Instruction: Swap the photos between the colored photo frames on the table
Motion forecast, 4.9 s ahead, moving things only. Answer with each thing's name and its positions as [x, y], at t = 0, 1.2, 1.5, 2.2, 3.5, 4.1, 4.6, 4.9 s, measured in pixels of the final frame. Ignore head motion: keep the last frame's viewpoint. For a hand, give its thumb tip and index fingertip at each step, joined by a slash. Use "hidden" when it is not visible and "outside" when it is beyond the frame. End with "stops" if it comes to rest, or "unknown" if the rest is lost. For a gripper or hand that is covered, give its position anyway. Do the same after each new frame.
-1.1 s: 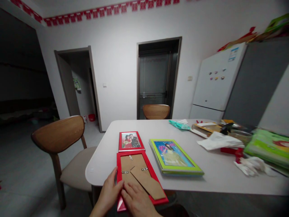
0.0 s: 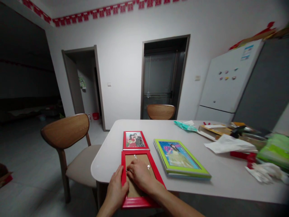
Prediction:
larger red photo frame: [140, 176] [140, 174] [140, 173] [144, 179] [146, 165] [144, 172] stops
brown backing board: [140, 174] [138, 173] [139, 172] [123, 164] [102, 168] stops
purple wedding photo: hidden hidden hidden [142, 162] [141, 163] [119, 168] [123, 172] [125, 171]
left hand: [126, 180]/[123, 165] [126, 178]/[123, 164] [126, 178]/[123, 164] [113, 161]/[111, 156] [158, 188]/[146, 161] [111, 173]/[105, 159] [111, 185]/[110, 174] [117, 191]/[117, 173]
right hand: [128, 170]/[130, 172] [144, 190]/[139, 188] [144, 181]/[140, 170] [137, 163]/[136, 155] unknown

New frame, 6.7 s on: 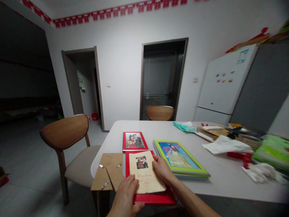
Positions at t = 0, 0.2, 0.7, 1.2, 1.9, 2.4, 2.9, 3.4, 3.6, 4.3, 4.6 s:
larger red photo frame: [146, 174] [146, 174] [146, 174] [146, 174] [146, 174] [144, 173] [142, 173] [142, 174] [141, 173] stops
brown backing board: [110, 171] [110, 171] [110, 171] [113, 172] [132, 171] [143, 173] [141, 173] [141, 173] [141, 173] stops
purple wedding photo: [145, 172] [146, 172] [145, 172] [146, 172] [148, 160] hidden hidden hidden hidden hidden hidden
left hand: [139, 206]/[139, 183] [142, 208]/[141, 184] [145, 207]/[146, 183] [107, 197]/[108, 173] [126, 190]/[128, 172] [145, 199]/[140, 180] [141, 207]/[138, 188] [140, 206]/[135, 180] [139, 204]/[134, 179] [139, 205]/[135, 187] [138, 205]/[134, 179]
right hand: [154, 163]/[147, 155] [151, 164]/[149, 160] [149, 171]/[150, 162] [137, 174]/[134, 166] [145, 184]/[138, 173] [155, 186]/[149, 179] [153, 173]/[148, 170] [153, 171]/[150, 172] [151, 176]/[146, 171] [137, 174]/[132, 172] [131, 168]/[129, 170]

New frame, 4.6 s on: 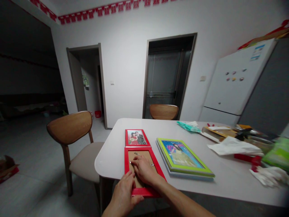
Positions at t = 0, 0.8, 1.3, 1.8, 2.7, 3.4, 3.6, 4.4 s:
larger red photo frame: [142, 169] [143, 170] [143, 171] [148, 156] [180, 152] stops
smaller red photo frame: [137, 138] [137, 138] [137, 138] [137, 138] [137, 138] [138, 139] [141, 152] [143, 162]
brown backing board: [142, 169] [142, 169] [142, 170] [146, 151] hidden hidden hidden hidden
photo of couple in red dress and dark suit: [137, 137] [137, 137] [137, 137] [137, 137] [137, 137] [138, 138] [141, 151] [144, 160]
left hand: [140, 200]/[137, 175] [140, 202]/[136, 176] [142, 208]/[139, 181] [147, 179]/[146, 175] [172, 164]/[166, 152] [139, 168]/[137, 157] [144, 182]/[142, 163] [146, 184]/[152, 172]
right hand: [134, 164]/[131, 166] [137, 153]/[137, 155] [139, 150]/[139, 153] [148, 164]/[138, 164] [194, 150]/[191, 146] [141, 156]/[137, 149] [149, 176]/[140, 167] [161, 162]/[158, 156]

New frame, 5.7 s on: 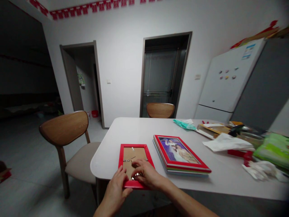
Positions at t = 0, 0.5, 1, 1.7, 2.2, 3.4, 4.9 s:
brown backing board: [135, 163] [137, 164] [137, 165] [136, 162] [135, 159] [107, 162] [103, 163]
photo of couple in red dress and dark suit: hidden hidden hidden hidden hidden [136, 159] [121, 164]
left hand: [128, 189]/[130, 184] [129, 191]/[130, 176] [130, 191]/[131, 174] [129, 186]/[129, 173] [129, 182]/[130, 171] [99, 165]/[97, 159] [112, 171]/[109, 163]
right hand: [136, 177]/[131, 178] [126, 160]/[125, 159] [136, 150]/[136, 151] [149, 160]/[146, 160] [141, 167]/[141, 164] [150, 163]/[149, 154] [155, 164]/[150, 155]

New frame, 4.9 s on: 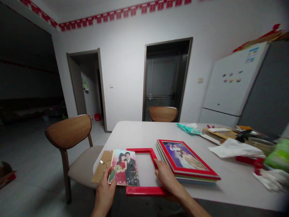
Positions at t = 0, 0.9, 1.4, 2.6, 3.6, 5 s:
brown backing board: [105, 166] [105, 166] [105, 166] [105, 166] [105, 166] [112, 162]
photo of couple in red dress and dark suit: [125, 168] [128, 168] [126, 161] [146, 166] [143, 168] [143, 166]
left hand: [115, 176]/[113, 168] [121, 185]/[128, 173] [120, 172]/[126, 163] [137, 189]/[135, 174] [142, 194]/[143, 179] [105, 176]/[106, 166]
right hand: [159, 170]/[154, 160] [157, 173]/[153, 163] [155, 171]/[153, 161] [152, 158]/[149, 153] [148, 163]/[148, 159] [118, 176]/[119, 161]

